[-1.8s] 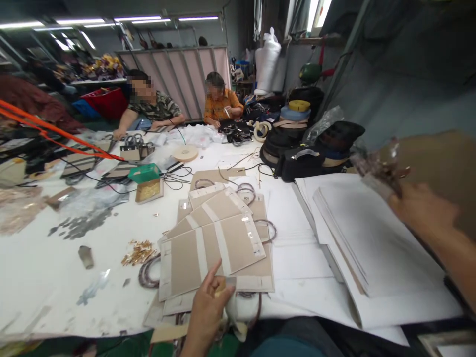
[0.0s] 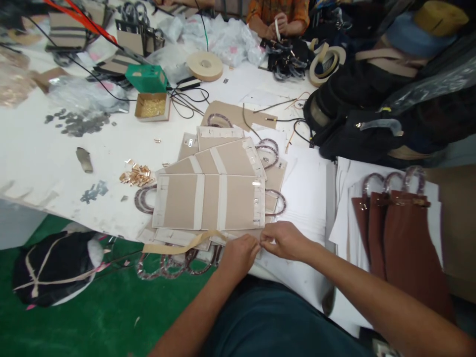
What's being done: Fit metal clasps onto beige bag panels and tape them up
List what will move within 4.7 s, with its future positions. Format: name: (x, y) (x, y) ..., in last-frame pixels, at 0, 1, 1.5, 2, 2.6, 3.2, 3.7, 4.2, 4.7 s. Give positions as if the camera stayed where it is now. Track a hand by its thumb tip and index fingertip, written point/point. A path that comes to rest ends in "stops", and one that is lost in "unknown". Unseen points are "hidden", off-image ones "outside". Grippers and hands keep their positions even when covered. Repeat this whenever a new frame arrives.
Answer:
long strip of beige tape: (216, 236) (214, 246) (213, 247) (220, 250) (218, 257) (212, 258) (214, 248) (218, 231) (215, 234)
left hand: (258, 245)/(255, 251) (243, 237)/(244, 230) (244, 236)/(244, 226) (253, 241)/(254, 238) (249, 241)/(250, 244) (248, 245)/(246, 236) (252, 238)/(254, 238) (252, 221)/(251, 225) (246, 213)/(245, 220)
right hand: (265, 242)/(266, 244) (258, 199)/(257, 200) (257, 197)/(262, 199) (256, 237)/(253, 236) (263, 218)/(259, 219) (262, 215)/(263, 219) (255, 234)/(253, 233) (267, 191)/(265, 193) (258, 176)/(256, 178)

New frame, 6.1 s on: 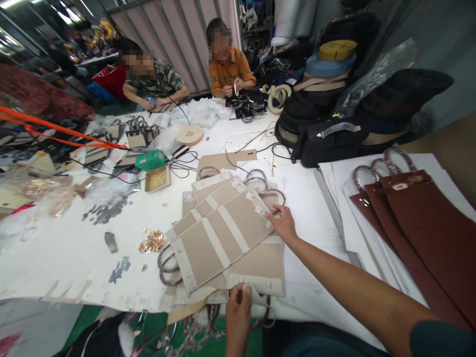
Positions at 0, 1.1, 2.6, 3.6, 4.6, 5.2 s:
long strip of beige tape: (251, 293) (233, 302) (230, 284) (229, 290) (234, 266) (263, 261)
beige bag panel with handles: (222, 238) (237, 278) stops
beige bag panel with handles: (205, 205) (205, 205) (212, 214) (209, 222) (209, 236) (209, 236)
left hand: (250, 286)/(252, 294) (271, 262)/(264, 271) (258, 245)/(260, 251) (260, 249)/(259, 248) (264, 240)/(266, 243) (263, 238)/(263, 236)
right hand: (268, 212)/(271, 207) (272, 258)/(271, 262) (258, 205)/(258, 207) (249, 208)/(253, 210) (269, 236)/(272, 237) (257, 184)/(257, 186)

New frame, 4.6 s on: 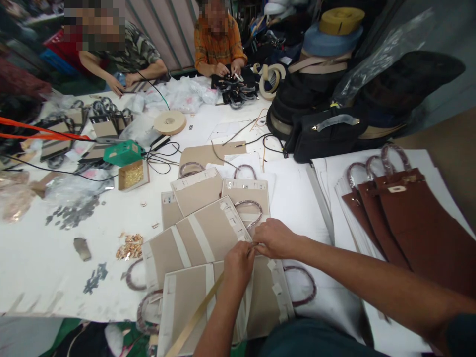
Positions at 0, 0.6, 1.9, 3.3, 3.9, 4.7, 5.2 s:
long strip of beige tape: (218, 284) (250, 272) (255, 281) (259, 277) (252, 274) (249, 268) (208, 272)
beige bag panel with handles: (193, 245) (193, 245) (193, 245) (193, 245) (193, 245) (193, 245) (200, 235)
left hand: (252, 249)/(254, 253) (251, 245)/(251, 242) (256, 239)/(259, 243) (253, 247)/(244, 236) (248, 242)/(251, 247) (244, 244)/(244, 240) (198, 236)/(200, 235)
right hand: (258, 247)/(261, 248) (245, 184)/(245, 186) (261, 210)/(261, 214) (254, 240)/(250, 242) (251, 232)/(254, 232) (230, 179)/(231, 176) (292, 317)/(308, 335)

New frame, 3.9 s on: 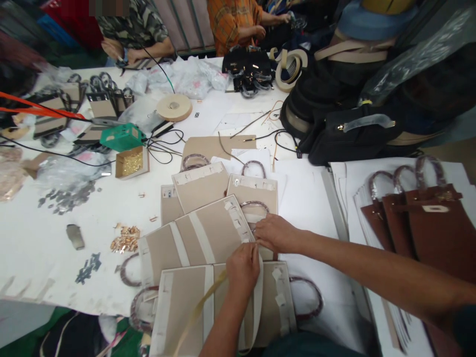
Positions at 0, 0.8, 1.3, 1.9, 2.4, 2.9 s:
long strip of beige tape: (259, 288) (254, 278) (208, 278) (176, 285) (174, 314) (232, 244)
beige bag panel with handles: (223, 307) (223, 307) (222, 302) (197, 267) (205, 265) (249, 240)
beige bag panel with handles: (193, 241) (193, 241) (201, 234) (187, 257) (179, 228) (221, 205)
left hand: (255, 250)/(258, 255) (250, 251)/(250, 245) (200, 239)/(201, 237) (194, 249)/(193, 243) (173, 295)/(181, 272) (235, 217)/(233, 218)
right hand: (259, 239)/(262, 240) (237, 176)/(239, 173) (297, 336)/(313, 356) (273, 262)/(269, 251) (262, 264)/(252, 246) (271, 210)/(273, 206)

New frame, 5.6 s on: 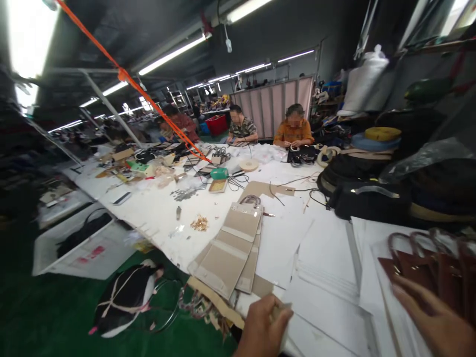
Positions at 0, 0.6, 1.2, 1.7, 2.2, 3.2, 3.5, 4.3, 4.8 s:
long strip of beige tape: (284, 322) hidden hidden (233, 244) (231, 245) (219, 255) (217, 256) (215, 259) (198, 240)

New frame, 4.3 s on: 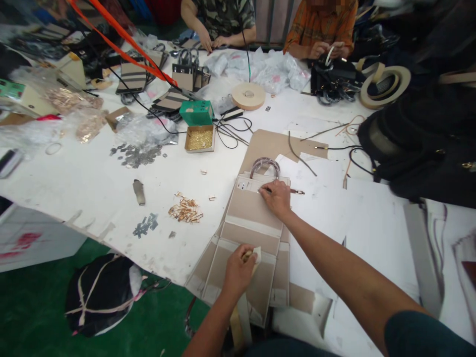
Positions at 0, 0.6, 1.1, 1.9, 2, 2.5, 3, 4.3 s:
long strip of beige tape: (242, 309) (200, 299) hidden (211, 337) (222, 338) (238, 332) (233, 307) (225, 283)
left hand: (255, 252)/(256, 251) (190, 252)/(183, 249) unknown
right hand: (261, 188)/(262, 188) (202, 355)/(200, 339) unknown

